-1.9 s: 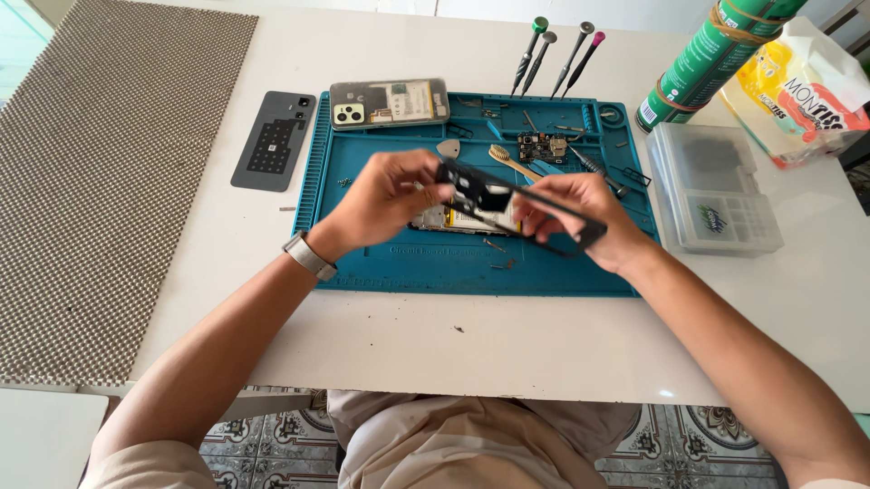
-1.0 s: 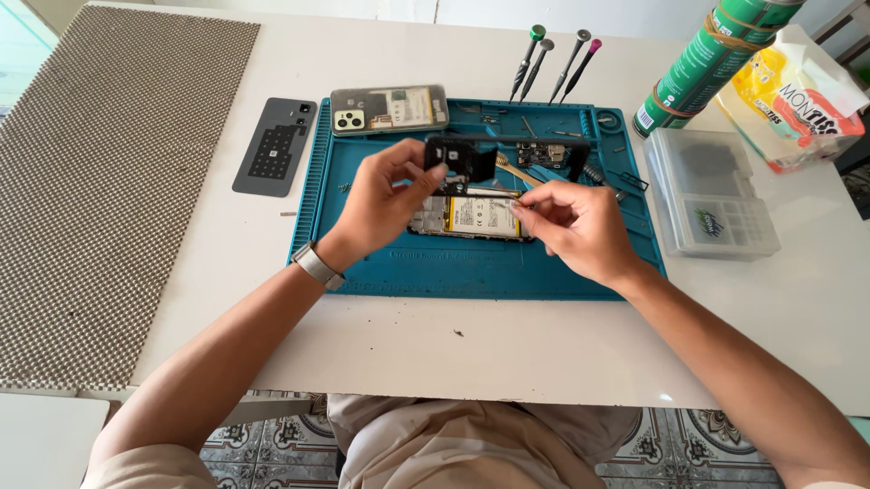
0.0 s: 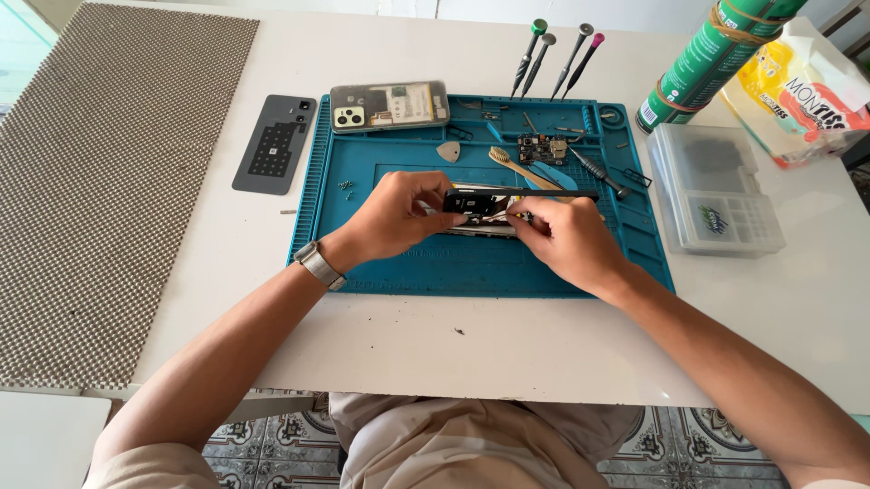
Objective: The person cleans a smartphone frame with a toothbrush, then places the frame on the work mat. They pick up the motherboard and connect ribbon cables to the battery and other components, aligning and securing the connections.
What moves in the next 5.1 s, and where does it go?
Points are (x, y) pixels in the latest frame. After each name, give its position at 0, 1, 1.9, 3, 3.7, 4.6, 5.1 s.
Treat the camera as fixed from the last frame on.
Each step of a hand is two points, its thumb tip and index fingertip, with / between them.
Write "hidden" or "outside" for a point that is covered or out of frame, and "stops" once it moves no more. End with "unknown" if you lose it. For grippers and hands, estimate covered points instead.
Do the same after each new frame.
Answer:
right hand: (517, 223)/(511, 213) (511, 237)/(500, 226) (508, 238)/(504, 224) (509, 224)/(511, 224) (501, 233)/(498, 224) (500, 237)/(498, 230) (500, 239)/(502, 231)

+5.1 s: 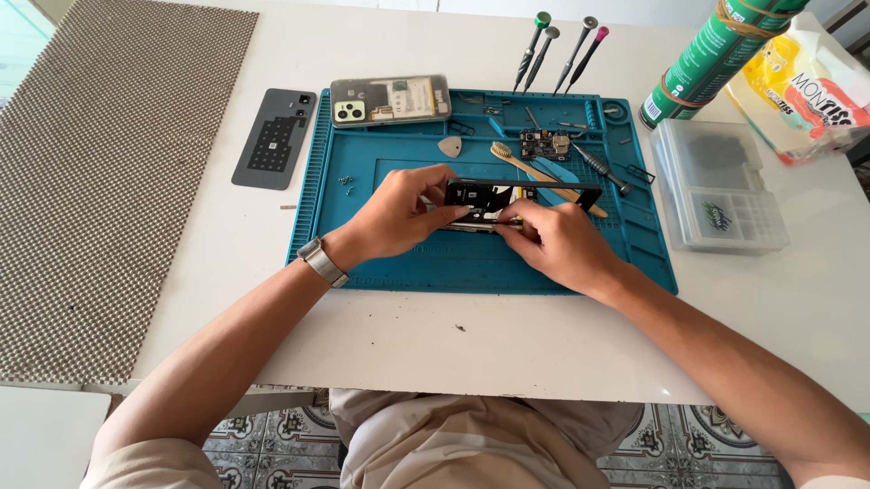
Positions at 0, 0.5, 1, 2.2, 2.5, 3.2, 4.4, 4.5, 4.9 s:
black plastic phone frame: (519, 198) (523, 193) (531, 187) (537, 194) (537, 193) (537, 197) (534, 190) stops
right hand: (501, 234)/(503, 226) (508, 225)/(503, 217) (511, 214)/(510, 205) (512, 210)/(514, 198) (510, 211)/(513, 197) (512, 213)/(509, 203) (511, 214)/(514, 207) stops

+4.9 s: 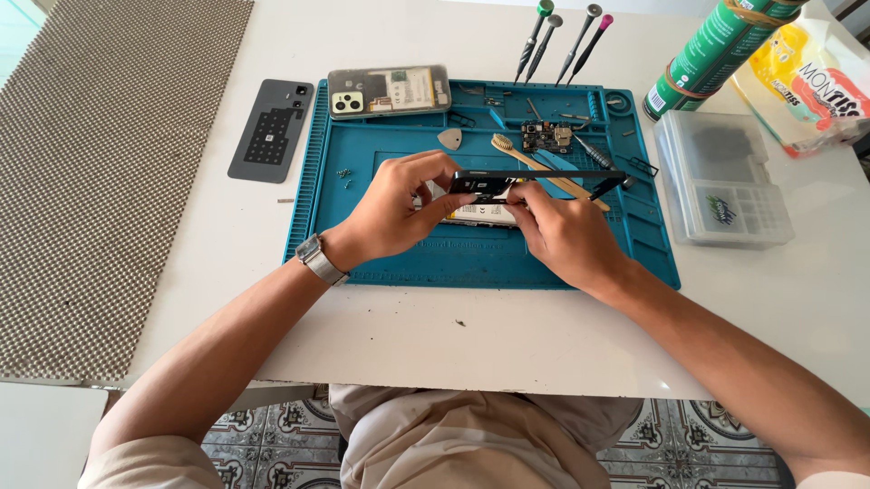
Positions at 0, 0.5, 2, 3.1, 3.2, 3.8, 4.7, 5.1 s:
black plastic phone frame: (534, 186) (530, 184) (523, 189) (459, 137) (456, 128) (440, 123) stops
phone motherboard: (546, 136) (546, 136) (546, 136) (546, 136) (546, 136) (553, 142) (540, 151) (531, 171)
left hand: (467, 201)/(453, 195) (468, 198)/(446, 197) (462, 197)/(439, 196) (409, 144)/(407, 137) (399, 139)/(396, 134) (387, 132)/(381, 114) (385, 129)/(369, 104) (381, 121)/(358, 87)
right hand: (511, 210)/(517, 204) (507, 215)/(514, 209) (509, 213)/(513, 209) (581, 145)/(591, 127) (569, 146)/(579, 120) (557, 161)/(559, 128) (561, 144)/(568, 131) (551, 160)/(560, 142)

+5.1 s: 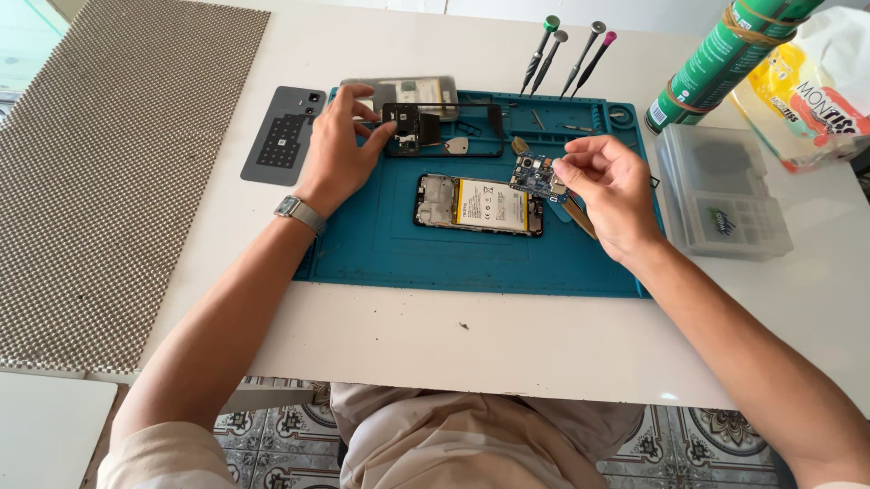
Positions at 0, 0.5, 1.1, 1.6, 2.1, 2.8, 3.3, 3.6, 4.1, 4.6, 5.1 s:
phone motherboard: (538, 177) (513, 221) (489, 190) (453, 188) (442, 197) stops
left hand: (390, 126)/(369, 93) (486, 218)/(485, 197) (462, 178)/(464, 181) (445, 236)/(459, 138) (441, 173)/(447, 157) (428, 172)/(429, 169) (420, 174)/(421, 174) (420, 174)/(419, 175) (421, 175)/(422, 174) (422, 175)/(421, 175) (434, 182)/(433, 165)
right hand: (558, 167)/(567, 150) (531, 203)/(535, 180) (518, 195)/(516, 183) (484, 168)/(475, 153) (459, 180)/(459, 168) (475, 204)/(464, 184) (477, 226)/(459, 209) (475, 228)/(460, 213) stops

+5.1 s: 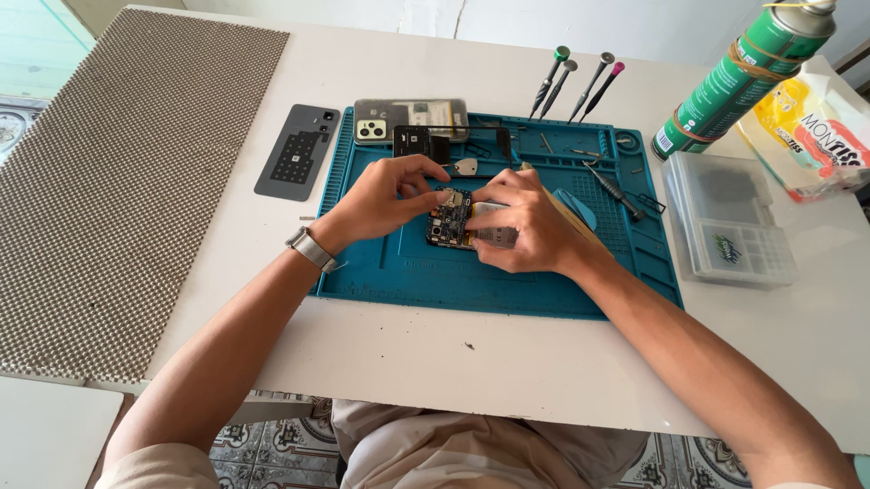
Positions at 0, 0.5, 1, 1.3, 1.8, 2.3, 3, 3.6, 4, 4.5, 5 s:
right hand: (479, 248)/(471, 234) (480, 249)/(470, 235) (480, 247)/(470, 235) (478, 248)/(470, 236) (484, 246)/(472, 234) (484, 233)/(481, 221) (480, 230)/(477, 213) (473, 237)/(469, 208) (471, 241)/(467, 207) (473, 240)/(465, 205) (473, 242)/(466, 213)

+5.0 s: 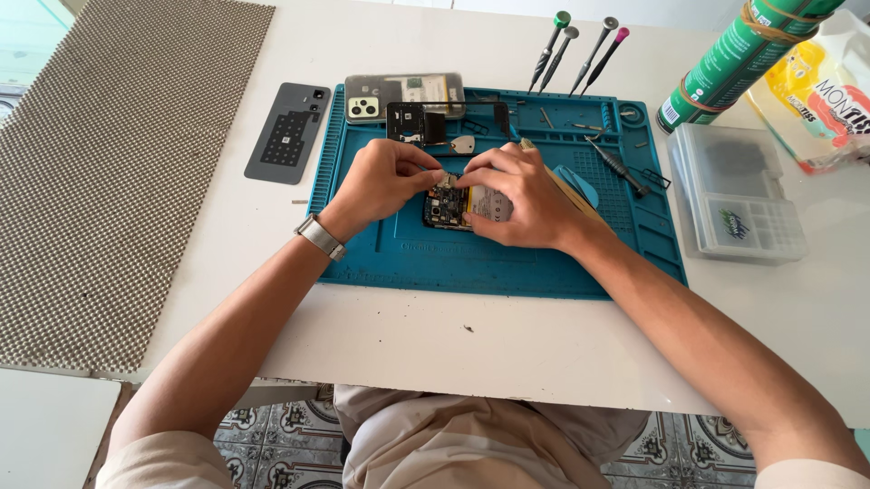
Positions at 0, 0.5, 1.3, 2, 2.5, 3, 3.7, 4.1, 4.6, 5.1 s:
right hand: (469, 223)/(461, 193) (462, 231)/(455, 213) (462, 235)/(456, 217) (463, 235)/(459, 217) (463, 235)/(458, 215) (461, 237)/(452, 204) (461, 236)/(460, 214) (461, 236)/(464, 214) (459, 233)/(462, 210) (466, 234)/(462, 204)

